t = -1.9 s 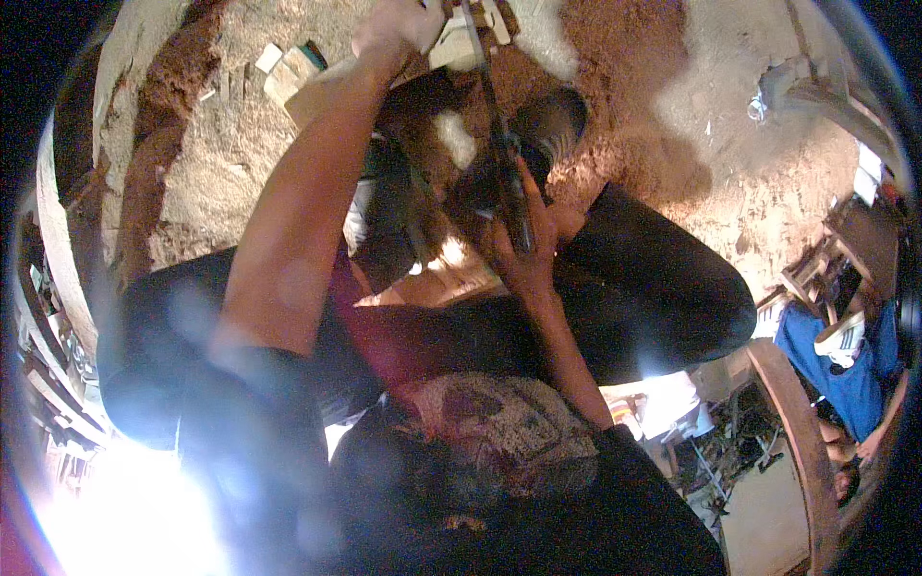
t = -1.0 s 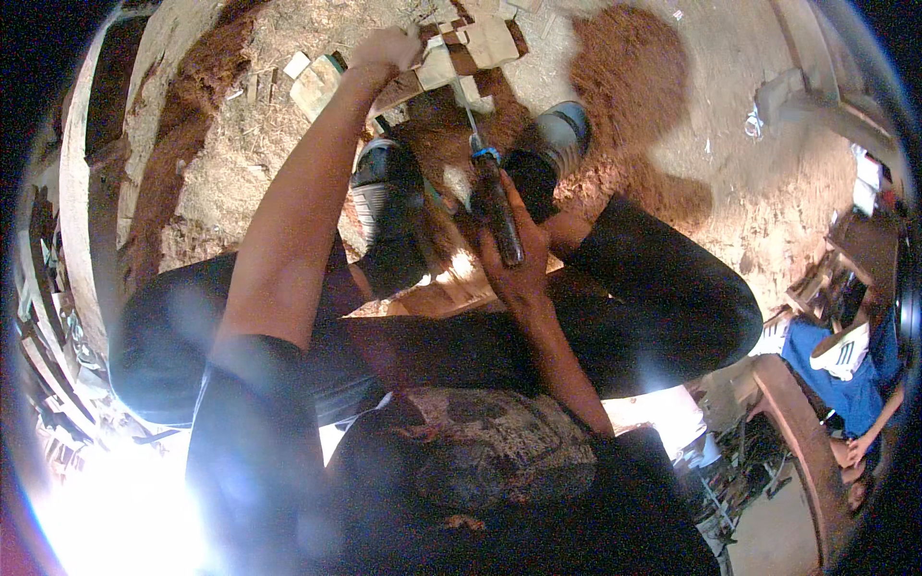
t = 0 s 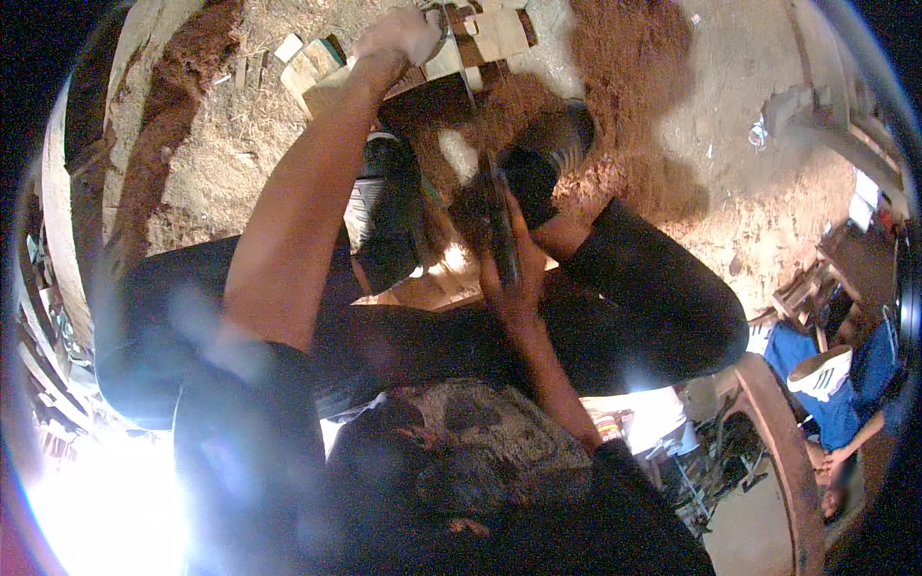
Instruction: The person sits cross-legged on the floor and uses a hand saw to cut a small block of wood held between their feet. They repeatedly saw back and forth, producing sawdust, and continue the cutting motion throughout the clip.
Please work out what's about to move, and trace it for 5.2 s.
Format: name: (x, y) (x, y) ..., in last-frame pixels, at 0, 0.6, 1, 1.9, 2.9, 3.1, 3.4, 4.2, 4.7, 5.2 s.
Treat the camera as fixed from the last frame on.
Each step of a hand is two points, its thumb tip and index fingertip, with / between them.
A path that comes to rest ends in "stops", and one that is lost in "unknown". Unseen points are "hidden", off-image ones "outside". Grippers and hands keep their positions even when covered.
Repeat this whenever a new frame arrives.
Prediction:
hand saw with blue band: (487, 148) (480, 146) (477, 139) (481, 103) (487, 118) (489, 139) (472, 123) (520, 118) (492, 117) (491, 118)
left hand: (435, 9)/(413, 26) (438, 9)/(412, 20) (436, 15)/(409, 20) (443, 11)/(419, 26) (446, 11)/(421, 24) (452, 16)/(425, 28) (420, 19)/(400, 20) (432, 42)/(429, 17) (437, 49)/(427, 26) (445, 31)/(414, 29)
right hand: (488, 236)/(506, 191) (481, 225)/(501, 175) (480, 214)/(493, 172) (481, 197)/(496, 150) (486, 215)/(507, 167) (487, 221)/(510, 172) (477, 203)/(495, 153) (503, 210)/(532, 166) (488, 200)/(515, 151) (490, 202)/(511, 154)

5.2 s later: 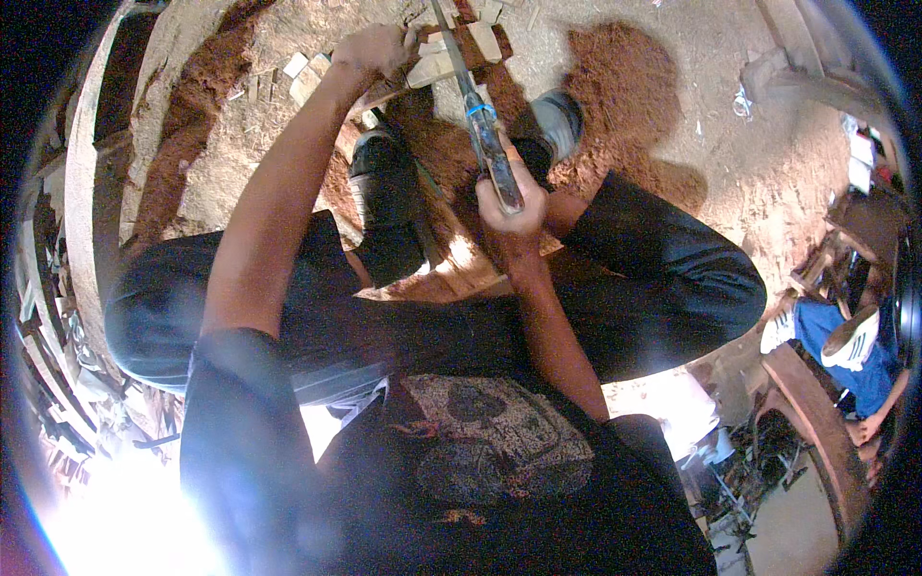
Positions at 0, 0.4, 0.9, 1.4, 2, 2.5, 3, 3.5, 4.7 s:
hand saw with blue band: (474, 101) (469, 124) (485, 112) (485, 98) (498, 88) (471, 93) (469, 94) (468, 93) (476, 115)
left hand: (428, 39)/(401, 43) (419, 31)/(397, 42) (408, 45)/(392, 46) (414, 20)/(406, 26) (414, 56)/(404, 31) (402, 35)/(387, 25) (427, 29)/(404, 50) (432, 46)/(401, 45) (433, 21)/(401, 38)
right hand: (483, 180)/(497, 132) (484, 188)/(491, 140) (497, 189)/(510, 147) (495, 180)/(506, 136) (502, 167)/(517, 124) (485, 179)/(493, 128) (482, 175)/(491, 125) (474, 169)/(487, 123) (479, 188)/(495, 140)

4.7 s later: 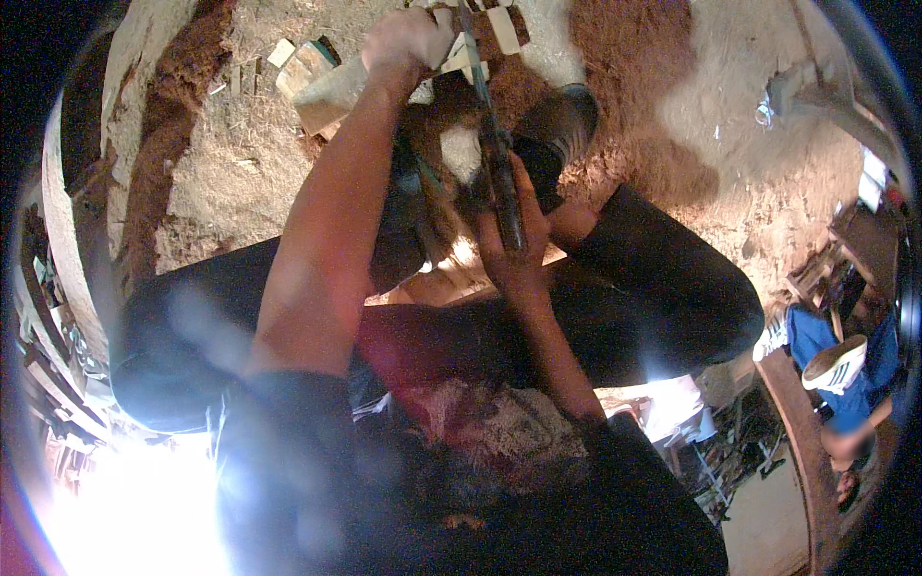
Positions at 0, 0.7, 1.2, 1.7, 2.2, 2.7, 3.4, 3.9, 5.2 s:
hand saw with blue band: (488, 121) (482, 126) (484, 90) (482, 121) (487, 111) (486, 96) (488, 122) (476, 121) (482, 87)
pale wood block: (454, 53) (448, 52) (456, 48) (448, 52) (452, 49) (456, 49) (444, 49) (434, 28) (450, 44)
left hand: (442, 2)/(403, 17) (434, 0)/outside (447, 4)/(412, 23) outside/(401, 16) (450, 3)/(420, 16) (451, 3)/(419, 22) (433, 6)/(407, 17) outside outside/(415, 14)
right hand: (489, 202)/(508, 152) (483, 199)/(503, 145) (486, 187)/(508, 137) (481, 210)/(501, 157) (486, 194)/(506, 136) (490, 196)/(508, 142) (495, 202)/(515, 145) (483, 205)/(497, 149) (493, 179)/(507, 126)

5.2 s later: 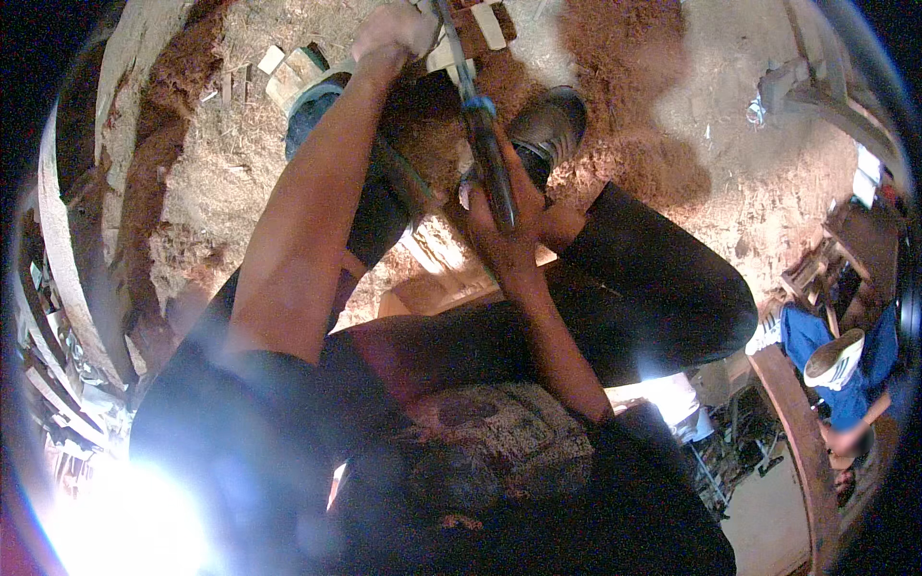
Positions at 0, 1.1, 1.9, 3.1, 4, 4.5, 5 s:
hand saw with blue band: (470, 94) (484, 117) (475, 115) (496, 138) (497, 143) (485, 135) (498, 173)
pale wood block: (441, 50) (453, 64) (445, 57) (462, 57) (453, 51) stops
left hand: outside/(406, 20) (445, 10)/(426, 17) (433, 16)/(412, 22) (444, 18)/(425, 25) (441, 14)/(417, 24) outside/(417, 20) (441, 8)/(420, 21)
right hand: (481, 186)/(496, 132) (488, 208)/(499, 155) (477, 200)/(500, 141) (496, 219)/(508, 170) (498, 237)/(518, 193) (486, 219)/(506, 168) (502, 237)/(521, 186)

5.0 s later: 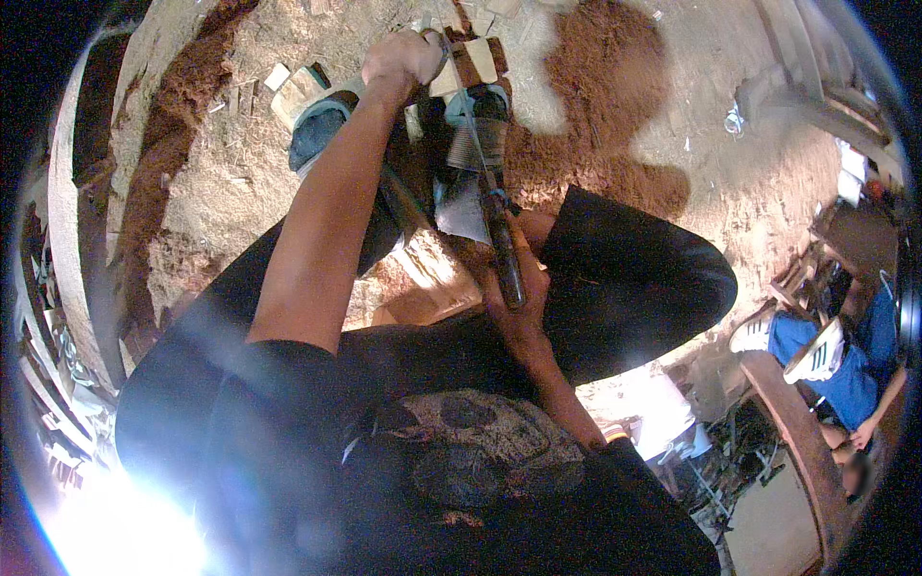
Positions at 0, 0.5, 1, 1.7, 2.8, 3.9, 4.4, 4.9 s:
hand saw with blue band: (487, 184) (474, 129) (484, 182) (474, 171) (484, 168) (505, 213) (504, 206) (521, 184)
left hand: (436, 34)/(417, 47) (433, 37)/(411, 48) (433, 36)/(410, 49) (425, 33)/(400, 44) (427, 75)/(417, 46) (437, 95)/(409, 54) (420, 79)/(413, 37) (581, 405)/(565, 375)
right hand: (492, 245)/(508, 196) (470, 214)/(493, 166) (475, 226)/(494, 179) (482, 230)/(497, 179) (494, 248)/(507, 204) (525, 298)/(533, 251) (516, 291)/(532, 247) (526, 272)/(539, 238)

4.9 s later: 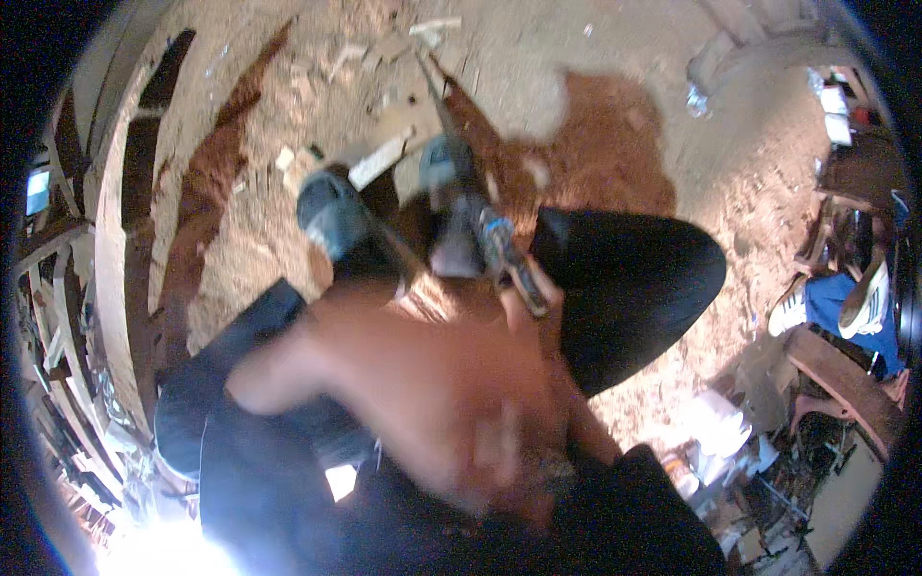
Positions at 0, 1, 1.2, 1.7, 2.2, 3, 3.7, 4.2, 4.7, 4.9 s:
hand saw with blue band: (483, 210) (497, 223) (481, 209) (465, 247) (482, 269) (488, 290) (485, 276) (495, 298) (486, 277) (479, 281)
left hand: (525, 366)/(518, 350) (424, 387)/(443, 371) (386, 157)/(376, 134) (375, 144)/(366, 130) (385, 138)/(366, 126) (382, 136)/(365, 125) stops
right hand: (506, 290)/(513, 256) (509, 283)/(510, 255) (498, 281)/(498, 250) (490, 323)/(497, 284) (511, 341)/(522, 299) (517, 358)/(524, 321) (507, 355)/(521, 308) (510, 369)/(528, 318) (505, 352)/(520, 309) (509, 354)/(514, 317)

